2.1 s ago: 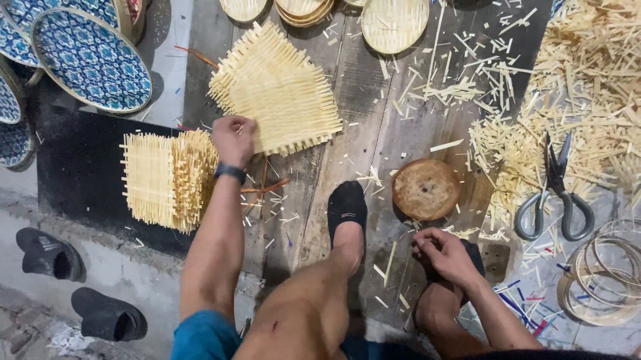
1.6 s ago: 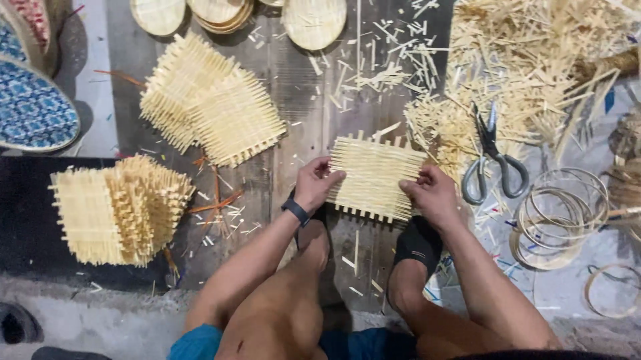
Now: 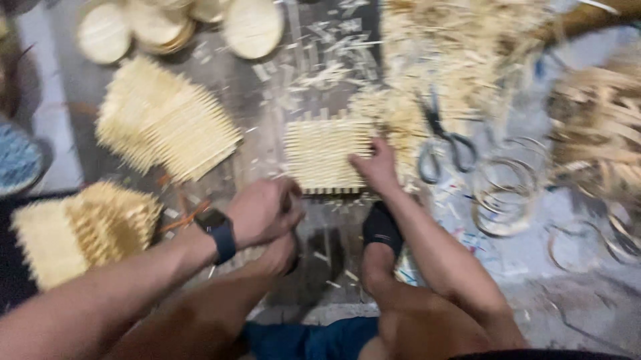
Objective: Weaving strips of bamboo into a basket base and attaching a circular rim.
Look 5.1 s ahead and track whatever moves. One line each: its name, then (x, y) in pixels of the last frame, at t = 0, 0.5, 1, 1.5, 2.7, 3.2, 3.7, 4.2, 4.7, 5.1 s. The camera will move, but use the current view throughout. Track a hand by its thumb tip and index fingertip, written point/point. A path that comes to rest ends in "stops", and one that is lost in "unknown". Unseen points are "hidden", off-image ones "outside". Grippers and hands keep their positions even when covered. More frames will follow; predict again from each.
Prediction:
thin bamboo rim ring: hidden (504, 183) (503, 183) (398, 195) (370, 188) (359, 188) (344, 158) stops
left hand: (301, 214)/(299, 193) (381, 212)/(376, 197) (377, 208)/(374, 195) (372, 143)/(391, 150) (334, 134)/(336, 153) (328, 134)/(324, 153) (310, 148)/(308, 145) (312, 151)/(308, 148) (313, 145)/(311, 146) (312, 145)/(308, 141)
right hand: (349, 157)/(358, 145) (489, 193)/(495, 189) (493, 183)/(499, 179) (415, 230)/(420, 216) (424, 141)/(398, 159) (396, 145)/(390, 171) (373, 148)/(375, 143) (371, 143)/(374, 138) stops

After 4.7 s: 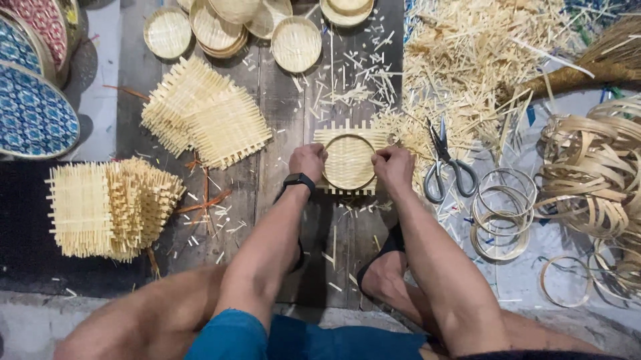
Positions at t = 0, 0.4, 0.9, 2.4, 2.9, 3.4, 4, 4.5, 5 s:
woven bamboo mat (basket base): (351, 160) (351, 160) (346, 161) (345, 150) (343, 174) (381, 144) (419, 109) (415, 109) (418, 115)
thin bamboo rim ring: (350, 162) (349, 162) (350, 168) (348, 162) (343, 175) (357, 154) (376, 125) (378, 133) (380, 140)
large grey-handled scissors: (445, 160) (445, 160) (445, 160) (445, 160) (445, 160) (445, 160) (458, 156) (432, 155) (429, 161)
small speckled grey block: hidden hidden hidden hidden hidden (359, 134) (371, 129) (374, 139) (375, 145)
left hand: (325, 151)/(322, 152) (323, 152)/(319, 148) (349, 138)/(350, 131) (344, 133)/(335, 134) (330, 150)/(317, 154) (358, 170)/(367, 161) (378, 149)/(366, 115) (396, 148)/(362, 126) (401, 147)/(364, 129)
right hand: (376, 156)/(377, 153) (374, 156)/(378, 152) (371, 158)/(376, 156) (358, 129)/(357, 135) (355, 135)/(360, 134) (496, 188)/(498, 186) (442, 191)/(445, 182) (420, 182)/(440, 175) (425, 179)/(435, 175)

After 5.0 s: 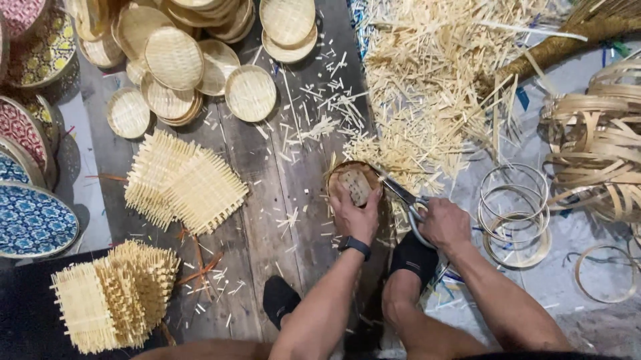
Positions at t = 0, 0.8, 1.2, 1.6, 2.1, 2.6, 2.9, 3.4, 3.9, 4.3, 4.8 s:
woven bamboo mat (basket base): (354, 185) (360, 185) (363, 186) (363, 186) (362, 186) (367, 189) (364, 189) (368, 193) (365, 197) (375, 209) (362, 213)
thin bamboo rim ring: (354, 185) (360, 185) (363, 186) (362, 186) (361, 186) (365, 189) (363, 189) (367, 194) (363, 197) (374, 208) (362, 213)
large grey-handled scissors: (409, 200) (416, 186) (418, 183) (417, 185) (414, 184) (409, 184) (417, 187) (415, 186) (449, 172) (442, 173) (442, 173)
small speckled grey block: (355, 187) (361, 188) (364, 190) (359, 190) (359, 189) (365, 188) (365, 190) (365, 198) (361, 200) (369, 219) (361, 210)
left hand: (377, 189)/(336, 176) (366, 205)/(354, 168) (350, 205)/(363, 175) (363, 210)/(347, 168) (372, 209)/(360, 168) (364, 205)/(356, 171) (354, 205)/(366, 177) (373, 215)/(367, 169) (353, 171)/(347, 174) (365, 185)/(366, 180) (337, 208)/(337, 210)
right hand: (417, 211)/(430, 202) (427, 195)/(441, 190) (424, 197)/(442, 189) (425, 201)/(442, 190) (419, 199)/(437, 184) (412, 201)/(435, 185) (423, 204)/(442, 190) (421, 204)/(443, 190) (435, 193)/(470, 180) (389, 204)/(391, 202) (386, 217)/(386, 220)

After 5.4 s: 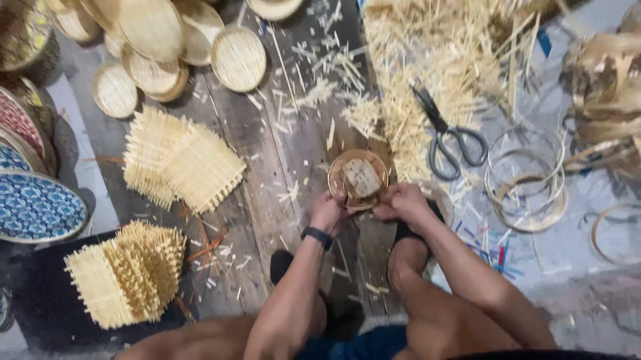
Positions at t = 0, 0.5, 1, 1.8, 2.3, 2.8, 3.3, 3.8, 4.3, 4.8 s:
woven bamboo mat (basket base): (358, 180) (373, 192) (341, 194) outside stops
thin bamboo rim ring: (358, 180) (374, 192) (341, 194) outside stops
small speckled grey block: (361, 178) (385, 194) (408, 207) hidden hidden hidden hidden hidden hidden hidden
round brown wooden block: (368, 196) (368, 196) (386, 202) (357, 184) (359, 179) (359, 179) hidden hidden hidden hidden
woven bamboo mat (basket base): (203, 167) (203, 167) (203, 167) (203, 167) (212, 167) (175, 142) (356, 182) (352, 178) stops
thin bamboo rim ring: hidden hidden hidden hidden hidden hidden hidden hidden (528, 138) (404, 224)
left hand: (343, 193)/(348, 193) (364, 175)/(368, 169) (339, 163)/(341, 169) (326, 170)/(318, 158) (238, 192)/(220, 166) (204, 163)/(200, 155) (341, 195)/(321, 180) (328, 188)/(321, 182) (312, 170)/(296, 159) (375, 177)/(393, 172)
right hand: (383, 201)/(384, 199) (374, 200)/(389, 190) (409, 203)/(407, 196) (384, 182)/(380, 177) (393, 188)/(388, 191) (405, 181)/(397, 183) (384, 183)/(389, 178) (417, 172)/(426, 162) (529, 179)/(532, 176) (425, 192)/(444, 165)

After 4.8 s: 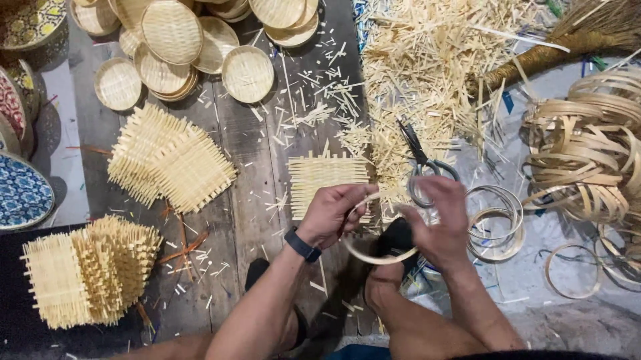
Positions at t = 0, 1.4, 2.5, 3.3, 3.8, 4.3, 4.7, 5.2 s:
woven bamboo mat (basket base): (329, 184) (329, 184) (329, 184) (329, 184) (329, 184) (346, 174) (342, 190) (341, 189)
thin bamboo rim ring: (380, 230) (358, 213) (340, 189) (342, 191) (343, 186) (348, 175) (345, 188) (341, 189)
left hand: (356, 185)/(372, 182) (338, 177)/(331, 191) (309, 185)/(305, 181) (312, 186)/(306, 183) (322, 162)/(321, 155) (338, 153)/(340, 151) (337, 156)/(337, 157) (325, 146)/(326, 154)
right hand: (401, 200)/(418, 176) (385, 177)/(399, 202) (364, 183)/(367, 179) (363, 182)/(370, 178) (358, 202)/(355, 205) (341, 202)/(341, 218) (360, 171)/(364, 177) (472, 129)/(478, 135)

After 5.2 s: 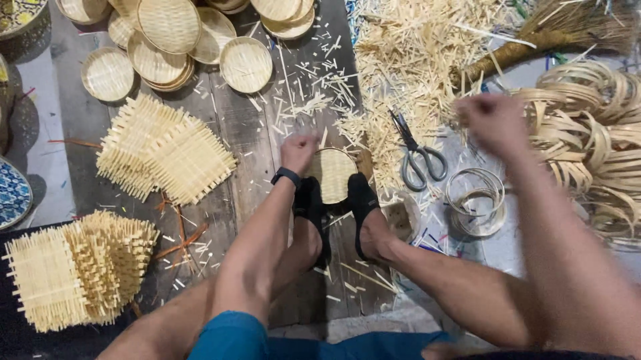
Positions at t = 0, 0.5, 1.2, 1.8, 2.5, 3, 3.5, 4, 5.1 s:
large grey-handled scissors: (414, 149) (414, 149) (417, 130) (409, 156) (398, 163) (394, 160) (387, 154) (386, 153) (393, 157)
small speckled grey block: (398, 217) (398, 217) (340, 144) (349, 156) (354, 154) (358, 155) stops
woven bamboo mat (basket base): (332, 175) (329, 171) (332, 149) (340, 164) (345, 165) stops
thin bamboo rim ring: (332, 175) (329, 171) (332, 149) (340, 164) (345, 165) stops
left hand: (316, 133)/(316, 141) (324, 142)/(317, 149) (330, 174)/(323, 160) (344, 181)/(347, 142) (353, 176)/(333, 142) (348, 177)/(344, 144) (361, 169)/(334, 144) (358, 172)/(338, 136) (351, 177)/(348, 146)
right hand: (456, 104)/(461, 111) (527, 179)/(527, 170) (419, 169)/(430, 156) (412, 183)/(420, 165) (404, 174)/(415, 163) (396, 173)/(412, 160) (393, 167)/(409, 158) (392, 167)/(407, 154) (400, 168)/(411, 159)

